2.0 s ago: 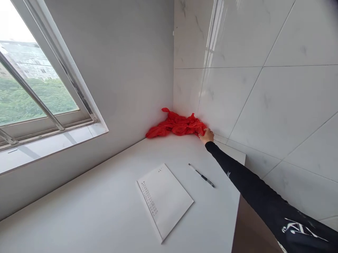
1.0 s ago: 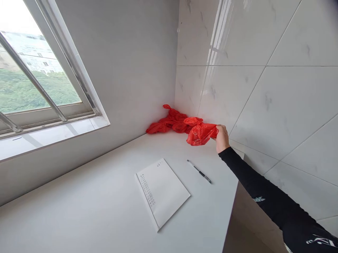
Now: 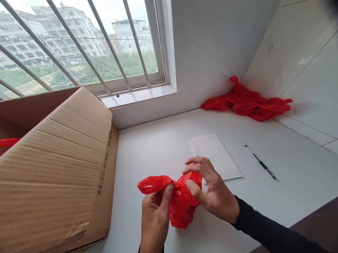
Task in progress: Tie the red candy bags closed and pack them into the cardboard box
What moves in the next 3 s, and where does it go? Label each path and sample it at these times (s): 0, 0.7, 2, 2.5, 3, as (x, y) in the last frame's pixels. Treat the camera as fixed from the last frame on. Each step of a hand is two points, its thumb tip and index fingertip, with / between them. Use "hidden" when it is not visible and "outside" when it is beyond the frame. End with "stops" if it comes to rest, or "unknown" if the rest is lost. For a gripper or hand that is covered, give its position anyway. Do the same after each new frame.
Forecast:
red plastic candy bag: (182, 200) (182, 204) (178, 201) (177, 204) (177, 206)
left hand: (174, 184)/(177, 186) (187, 199)/(183, 191) (171, 197)/(164, 192) (170, 198)/(166, 196) (170, 198)/(166, 196)
right hand: (189, 182)/(184, 174) (183, 185)/(183, 188) unknown

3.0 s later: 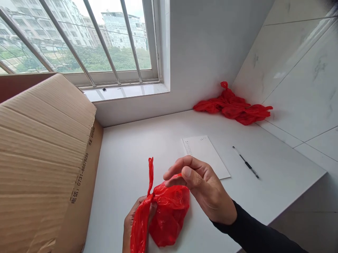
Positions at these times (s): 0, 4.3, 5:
red plastic candy bag: (167, 212) (169, 215) (173, 198)
left hand: (159, 205)/(155, 202) (121, 222)/(103, 204) (165, 206)/(165, 204)
right hand: (182, 170)/(173, 174) (175, 198)/(164, 184) (185, 183)/(183, 185)

